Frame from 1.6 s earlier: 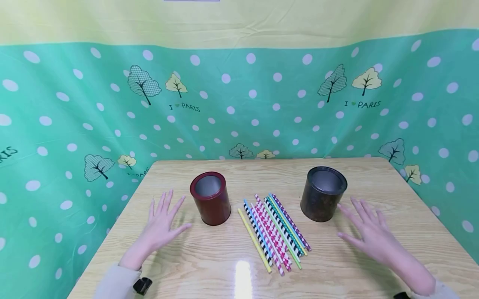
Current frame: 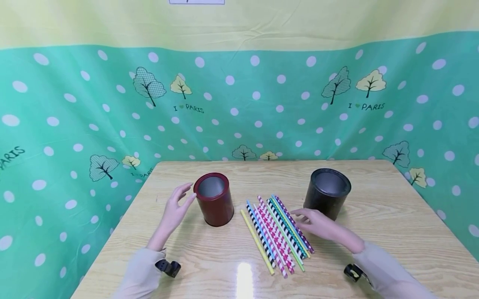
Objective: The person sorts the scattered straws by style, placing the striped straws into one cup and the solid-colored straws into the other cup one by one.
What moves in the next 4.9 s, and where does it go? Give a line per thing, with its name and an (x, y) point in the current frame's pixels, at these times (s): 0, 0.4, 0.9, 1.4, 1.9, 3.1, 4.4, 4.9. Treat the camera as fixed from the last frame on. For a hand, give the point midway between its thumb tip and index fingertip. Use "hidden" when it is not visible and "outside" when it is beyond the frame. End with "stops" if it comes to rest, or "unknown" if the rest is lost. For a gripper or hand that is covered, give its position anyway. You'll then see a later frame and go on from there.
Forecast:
purple polka-dot straw: (294, 223) (294, 223) (295, 224) (295, 223) (291, 216) (255, 184) (229, 168) (221, 190)
right hand: (292, 220) (289, 222) (288, 221) (288, 221) (285, 213) (253, 188) (226, 169) (241, 177)

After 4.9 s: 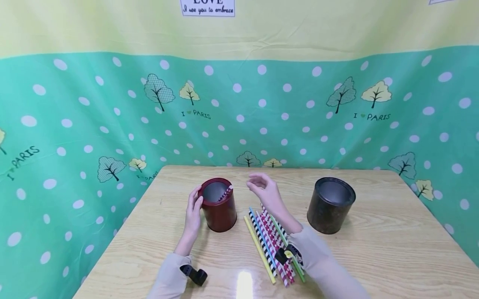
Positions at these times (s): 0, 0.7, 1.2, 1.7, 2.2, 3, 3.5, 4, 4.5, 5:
teal polka-dot straw: (290, 235) (290, 235) (290, 235) (290, 235) (290, 235) (293, 235) (294, 236) (293, 230) (280, 217) (267, 205)
right hand: (246, 181) (264, 199) (270, 210) (275, 217) (279, 223) (280, 226) (281, 227) (281, 222) (273, 208) (267, 192)

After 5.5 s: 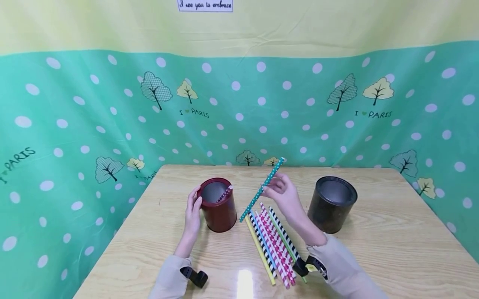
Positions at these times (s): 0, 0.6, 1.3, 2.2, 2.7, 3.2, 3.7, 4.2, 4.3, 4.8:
teal polka-dot straw: (262, 190) (253, 175) (237, 184) (225, 194) stops
right hand: (265, 182) (257, 169) (246, 170) (266, 202) (273, 216) (277, 224) stops

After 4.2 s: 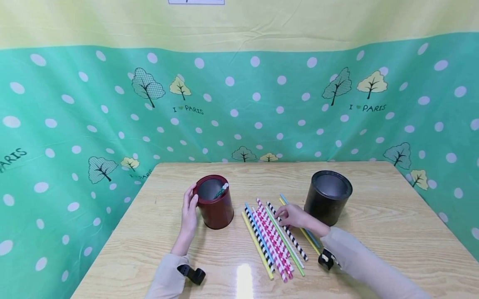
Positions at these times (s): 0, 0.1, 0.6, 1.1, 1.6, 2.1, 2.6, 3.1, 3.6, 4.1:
black-and-white striped straw: (287, 231) (287, 231) (288, 231) (284, 222) (275, 214) (265, 207) (261, 200) (255, 189) (247, 178) (240, 175)
right hand: (275, 222) (275, 222) (276, 223) (276, 211) (271, 202) (265, 195) (261, 189) (258, 180) (250, 175) (243, 173)

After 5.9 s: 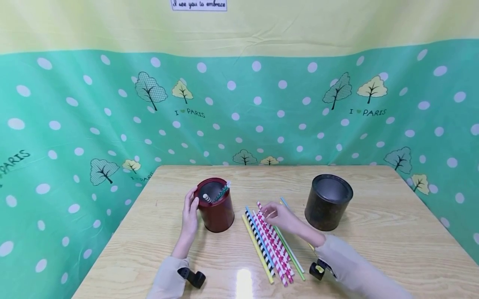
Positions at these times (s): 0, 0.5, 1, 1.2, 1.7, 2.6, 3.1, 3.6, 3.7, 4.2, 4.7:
pink-and-white striped straw: (273, 231) (273, 231) (273, 231) (273, 231) (273, 231) (273, 231) (273, 226) (267, 216) (266, 214) (258, 202) (251, 188)
right hand: (261, 217) (266, 226) (267, 228) (267, 229) (268, 229) (267, 231) (268, 225) (265, 215) (264, 213) (257, 203) (248, 190)

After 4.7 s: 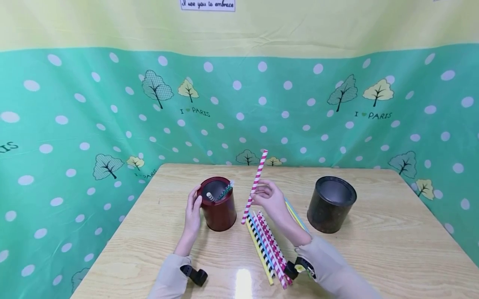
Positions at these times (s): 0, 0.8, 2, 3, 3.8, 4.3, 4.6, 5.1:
pink-and-white striped straw: (254, 188) (244, 171) (210, 198) stops
right hand: (251, 189) (238, 176) (245, 202) (264, 225) (265, 230) (265, 233) (266, 234) (268, 229)

